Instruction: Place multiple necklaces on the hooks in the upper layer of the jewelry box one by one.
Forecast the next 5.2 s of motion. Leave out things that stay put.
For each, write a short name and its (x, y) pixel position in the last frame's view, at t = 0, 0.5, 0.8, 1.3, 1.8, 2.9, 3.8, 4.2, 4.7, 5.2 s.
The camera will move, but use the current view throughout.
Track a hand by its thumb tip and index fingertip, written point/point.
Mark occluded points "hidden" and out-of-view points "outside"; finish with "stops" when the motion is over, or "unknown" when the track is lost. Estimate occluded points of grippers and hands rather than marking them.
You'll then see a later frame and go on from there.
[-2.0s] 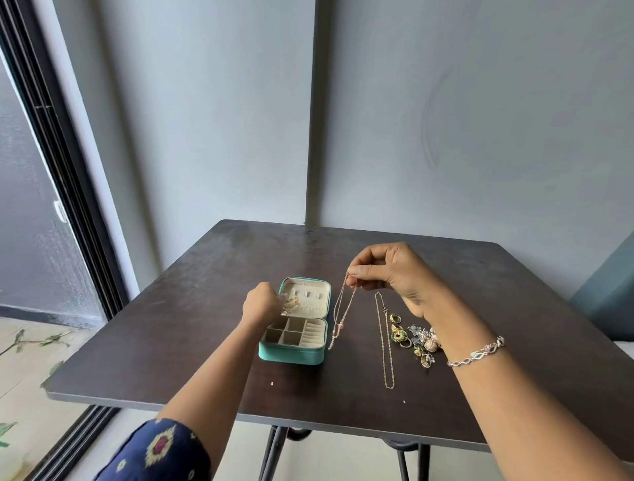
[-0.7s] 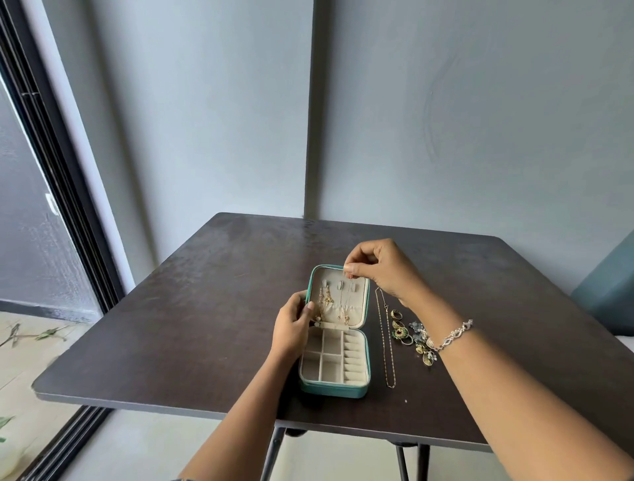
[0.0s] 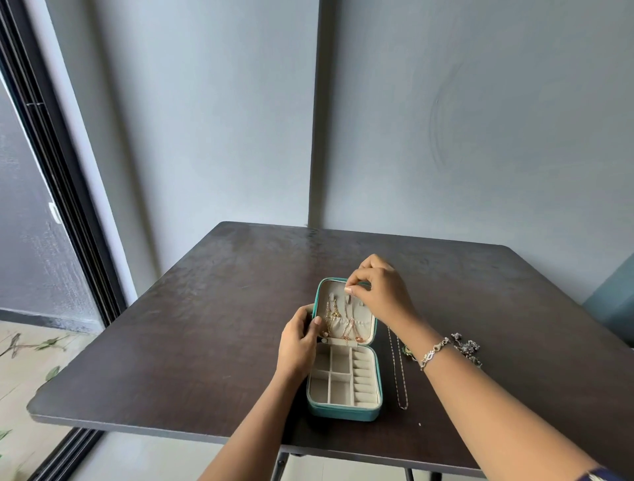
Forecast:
rose-gold pendant necklace: (349, 317) (340, 306) (341, 309) (338, 319) (341, 317) (343, 317) (343, 320) hidden hidden hidden
gold chain necklace: (399, 369) (399, 369) (399, 369) (399, 369) (399, 369) (399, 369) (399, 369) (399, 369) (399, 369) (429, 378)
left hand: (318, 318)/(326, 309) (318, 317)/(326, 309) (318, 318)/(326, 308) (318, 317)/(325, 308) (317, 318)/(326, 309) (317, 318)/(327, 309) (319, 317)/(323, 310) (348, 305)/(345, 300) (379, 325)/(384, 323) (390, 332)/(400, 330)
right hand: (348, 287)/(348, 288) (341, 272)/(343, 272) (343, 270)/(344, 271) (338, 288)/(341, 290) (351, 292)/(352, 295) (351, 292)/(353, 284) (357, 363)/(357, 340) (359, 354)/(360, 343) (403, 393)/(399, 383) (399, 389)/(403, 388)

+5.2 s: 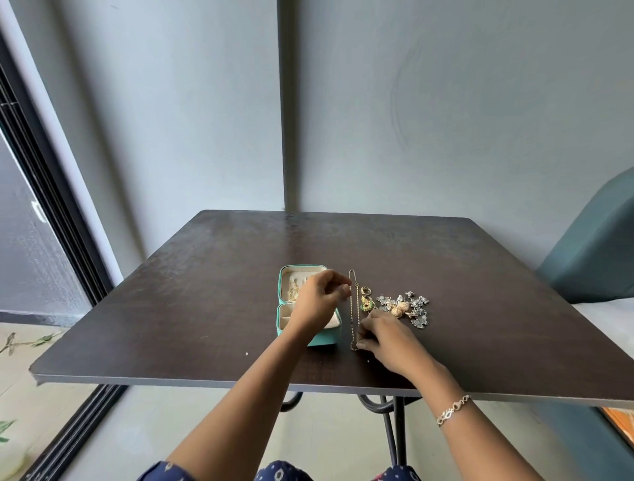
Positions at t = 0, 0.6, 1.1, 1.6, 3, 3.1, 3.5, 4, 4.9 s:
gold chain necklace: (355, 309) (355, 297) (360, 270) (366, 270) (379, 196) (380, 195) (366, 223) (367, 259) (354, 284)
left hand: (344, 289)/(351, 286) (342, 275)/(351, 272) (366, 248)/(363, 246) (367, 233)/(363, 235) (372, 256)/(382, 258) (364, 246)/(376, 249) (342, 224)/(360, 225) (360, 242)/(372, 238) (375, 245)/(388, 254)
right hand: (354, 337)/(358, 336) (367, 304)/(363, 308) (365, 230)/(365, 235) (370, 192)/(370, 200) (393, 130)/(400, 131) (394, 134)/(402, 137) (375, 169)/(380, 177) (385, 207)/(392, 210) (372, 272)/(362, 262)

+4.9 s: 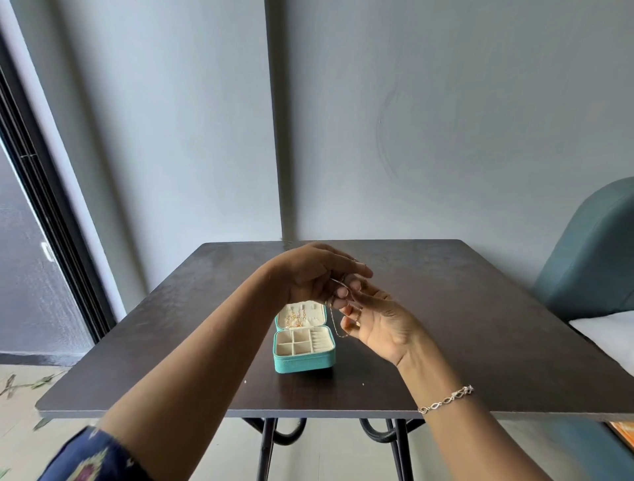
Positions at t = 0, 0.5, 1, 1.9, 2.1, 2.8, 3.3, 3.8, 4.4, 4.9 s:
gold chain necklace: (338, 307) (351, 280) (346, 271) (362, 290) (342, 296) (322, 300) (325, 302) (325, 302) (323, 311) (326, 311)
left hand: (359, 271)/(372, 278) (341, 253)/(342, 261) (317, 260)/(324, 266) (268, 306)/(268, 314) (276, 319)/(273, 323) (278, 325)/(279, 303) (281, 324)/(283, 302) stops
right hand: (354, 297)/(348, 287) (365, 313)/(355, 308) (376, 298)/(366, 291) (343, 265)/(343, 264) (348, 272)/(347, 272) (324, 274)/(324, 276) (320, 277)/(319, 278) (319, 283)/(319, 283) (321, 290)/(319, 289) (331, 297)/(326, 294)

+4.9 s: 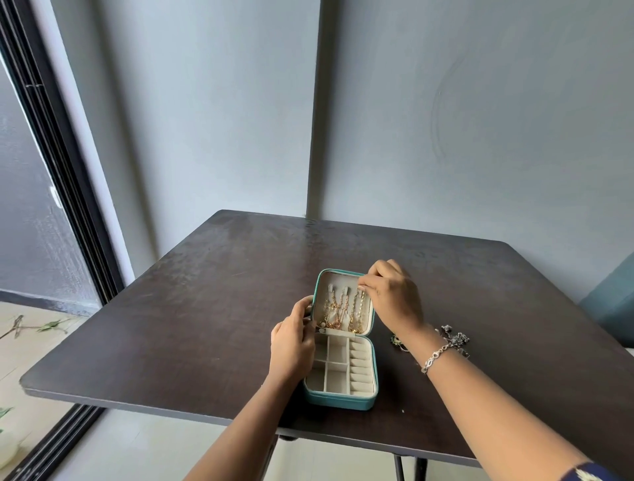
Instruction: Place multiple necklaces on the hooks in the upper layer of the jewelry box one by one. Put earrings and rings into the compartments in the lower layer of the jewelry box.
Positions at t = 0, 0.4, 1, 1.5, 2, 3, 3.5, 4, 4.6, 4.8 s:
small rose-gold ring: hidden hidden hidden hidden hidden hidden hidden (430, 364) (352, 333) (343, 336)
left hand: (309, 322)/(314, 297) (309, 323)/(313, 295) (309, 323)/(314, 295) (308, 322)/(314, 298) (301, 323)/(312, 303) (302, 339)/(306, 322) (304, 336)/(308, 321) (305, 337)/(308, 324) (338, 348)/(333, 338) (341, 350)/(331, 337)
right hand: (366, 296)/(362, 292) (364, 294)/(360, 288) (362, 287)/(366, 279) (380, 305)/(380, 287) (368, 344)/(362, 313) (366, 346)/(366, 320) (449, 347)/(444, 342) (434, 364)/(430, 360) (351, 330)/(349, 328) (344, 336)/(342, 335)

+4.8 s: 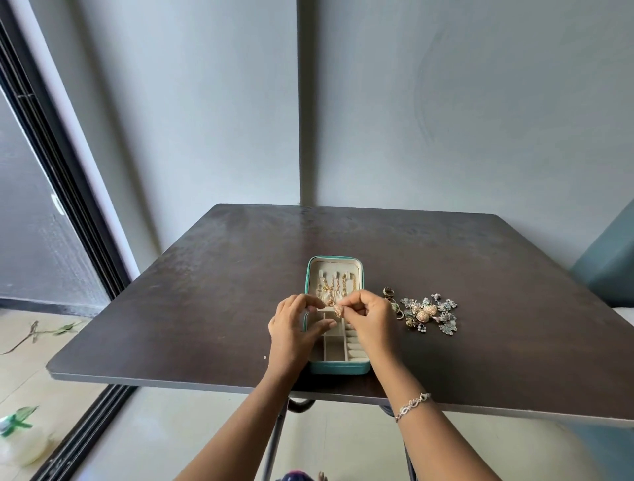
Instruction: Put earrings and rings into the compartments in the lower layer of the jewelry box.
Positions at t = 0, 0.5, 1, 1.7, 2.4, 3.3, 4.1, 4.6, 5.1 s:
small rose-gold ring: (337, 308) (332, 317) (331, 316) (334, 317) (335, 317) (351, 316) stops
left hand: (335, 320)/(324, 307) (337, 315)/(326, 315) (328, 320)/(326, 318) (330, 318)/(325, 315) (335, 321)/(324, 310) (313, 310)/(305, 287) (315, 310)/(306, 285) (318, 312)/(310, 286) (320, 312)/(311, 288)
right hand: (338, 308)/(336, 307) (335, 315)/(338, 314) (335, 315)/(329, 305) (338, 321)/(336, 317) (339, 320)/(337, 313) (355, 318)/(353, 314) (362, 308)/(358, 309) (423, 306)/(418, 303) (401, 292)/(398, 294)

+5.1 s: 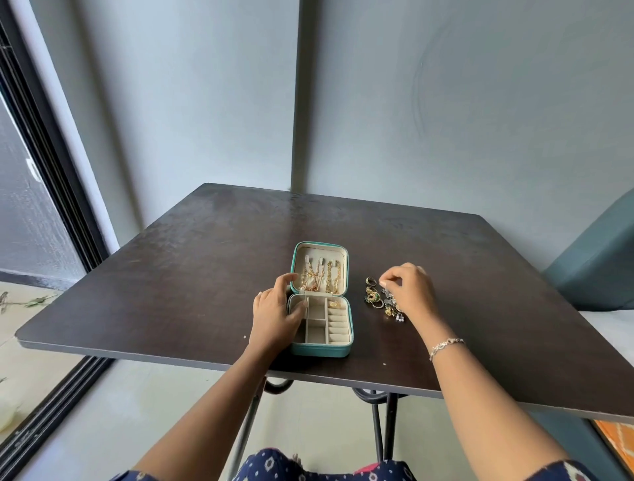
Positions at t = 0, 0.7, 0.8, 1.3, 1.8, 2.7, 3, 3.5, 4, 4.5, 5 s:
small gold ring: hidden hidden hidden hidden (376, 293) (317, 298) (316, 299) (317, 299) (340, 300) (337, 312) (338, 312)
left hand: (303, 297)/(295, 273) (303, 296)/(295, 273) (303, 296)/(296, 273) (302, 296)/(295, 274) (303, 296)/(297, 276) (311, 300)/(308, 301) (311, 301)/(306, 302) (313, 301)/(307, 300) (303, 296)/(302, 280) stops
right hand: (384, 282)/(380, 284) (367, 283)/(379, 284) (372, 281)/(381, 282) (385, 293)/(376, 293) (377, 293)/(375, 295) (319, 301)/(318, 303) (315, 307)/(316, 297) (319, 305)/(318, 297) (342, 303)/(341, 298) (336, 315)/(336, 308) (344, 313)/(336, 312)

